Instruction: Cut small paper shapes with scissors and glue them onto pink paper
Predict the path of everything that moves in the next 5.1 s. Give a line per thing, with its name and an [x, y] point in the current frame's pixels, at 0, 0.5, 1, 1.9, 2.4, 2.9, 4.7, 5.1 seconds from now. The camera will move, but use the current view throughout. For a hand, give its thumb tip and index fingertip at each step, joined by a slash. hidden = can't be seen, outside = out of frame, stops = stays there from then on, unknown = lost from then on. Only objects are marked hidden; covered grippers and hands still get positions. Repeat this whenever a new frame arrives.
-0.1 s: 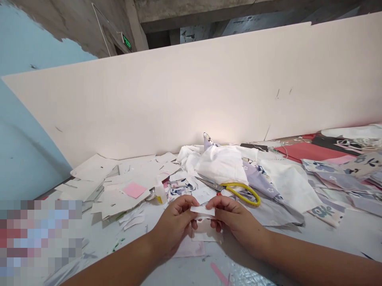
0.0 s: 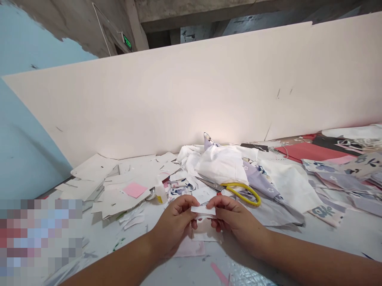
left hand: [200, 211]/[197, 206] [193, 220]/[196, 207] [197, 203]/[193, 206] [196, 212]/[194, 201] [199, 208]/[194, 202] [199, 205]/[196, 208] [206, 215]/[203, 210] [196, 206]/[198, 207]
right hand: [212, 212]/[210, 208] [214, 218]/[211, 204] [205, 204]/[210, 209] [206, 206]/[209, 204] [203, 206]/[209, 210] [205, 203]/[211, 209] unknown

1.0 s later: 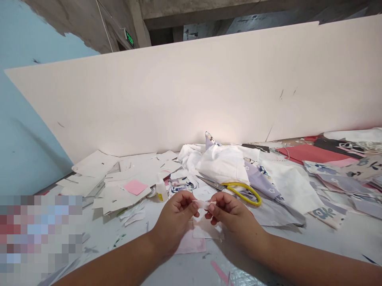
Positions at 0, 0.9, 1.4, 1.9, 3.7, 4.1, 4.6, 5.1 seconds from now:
small white paper piece: [203, 207] [203, 206] [202, 207] [203, 209] [205, 206] [206, 206] [204, 218] [204, 213]
left hand: [199, 202]/[195, 204] [198, 210]/[196, 200] [201, 207]/[196, 201] [201, 203]/[197, 206] [208, 214]/[204, 209] [197, 204]/[199, 205] [193, 218]/[199, 208] [202, 210]/[200, 209]

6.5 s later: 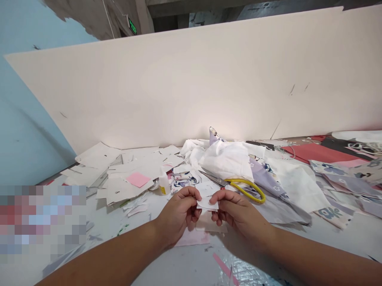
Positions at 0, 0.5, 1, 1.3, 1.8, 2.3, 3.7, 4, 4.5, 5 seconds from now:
left hand: [197, 202]/[197, 199] [204, 203]/[198, 202] [205, 201]/[202, 197] [206, 201]/[202, 200] [204, 201]/[202, 204] [202, 203]/[202, 200] [205, 198]/[199, 196] [205, 204]/[203, 201] [207, 205]/[203, 208] [206, 206]/[205, 206]
right hand: [218, 205]/[213, 203] [212, 204]/[209, 207] [215, 197]/[213, 192] [212, 199]/[211, 199] [213, 202]/[213, 201] [214, 201]/[214, 197] [209, 206]/[212, 204] [209, 204]/[215, 209] [212, 205]/[215, 210] [213, 204]/[214, 207]

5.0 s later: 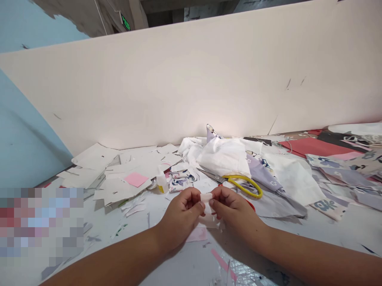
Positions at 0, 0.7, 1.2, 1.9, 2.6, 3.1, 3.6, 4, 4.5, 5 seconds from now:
small white paper piece: [207, 202] [209, 207] [207, 208] [206, 202] [207, 202] [206, 201] [206, 203] [207, 201] [194, 190] [190, 189]
scissors with red and yellow handles: [232, 184] [232, 184] [232, 184] [232, 184] [232, 184] [232, 184] [232, 184] [232, 184] [227, 184] [221, 181]
left hand: [203, 203]/[202, 203] [205, 203]/[204, 206] [204, 205]/[203, 207] [206, 202]/[202, 208] [205, 203]/[203, 203] [203, 199]/[203, 200] [206, 203]/[206, 211] [207, 202]/[206, 209] [195, 190]/[192, 193] [191, 188]/[188, 191]
right hand: [209, 201]/[211, 204] [214, 205]/[212, 200] [212, 206]/[208, 206] [208, 205]/[208, 206] [214, 203]/[212, 198] [207, 198]/[207, 197] [210, 201]/[205, 197] [211, 196]/[213, 205] [238, 194]/[243, 194] [222, 204]/[221, 192]

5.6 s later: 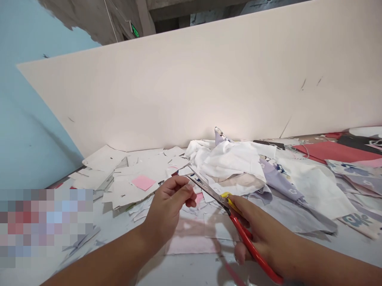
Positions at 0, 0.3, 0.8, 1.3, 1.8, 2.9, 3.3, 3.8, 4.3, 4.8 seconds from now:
small white paper piece: [193, 186] [194, 190] [197, 193] [197, 194] [198, 193] [200, 194] [201, 193] [202, 195] [222, 214] [220, 215]
scissors with red and yellow handles: [229, 208] [228, 212] [228, 213] [228, 213] [229, 213] [228, 212] [231, 201] [229, 187] [237, 192] [237, 192]
left hand: [190, 185]/[190, 191] [193, 193]/[192, 191] [197, 195]/[198, 197] [199, 196]/[200, 201] [198, 196]/[200, 200] [198, 190]/[197, 195] [200, 189]/[198, 194] [204, 190]/[201, 194] [222, 211]/[218, 215] [225, 220]/[219, 217]
right hand: [233, 246]/[237, 222] [231, 251]/[237, 227] [230, 245]/[234, 226] [230, 235]/[234, 225] [226, 228]/[235, 223] [227, 222]/[235, 227] [224, 212]/[236, 216] [233, 195]/[235, 190] [220, 214]/[223, 219] [219, 209]/[231, 222]

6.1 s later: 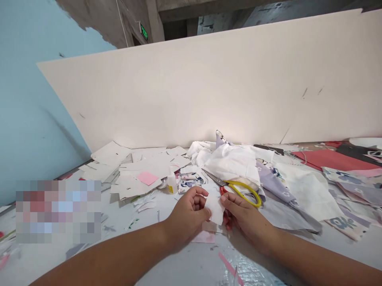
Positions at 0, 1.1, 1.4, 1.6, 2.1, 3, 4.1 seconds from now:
small white paper piece: [214, 208] [179, 221] [178, 221] [180, 219] [181, 230] stops
left hand: [210, 213]/[206, 196] [176, 216]/[176, 210] [173, 214]/[175, 209] [176, 212]/[178, 208] [171, 247]/[179, 225] [178, 217]/[175, 224] [174, 214]/[173, 222]

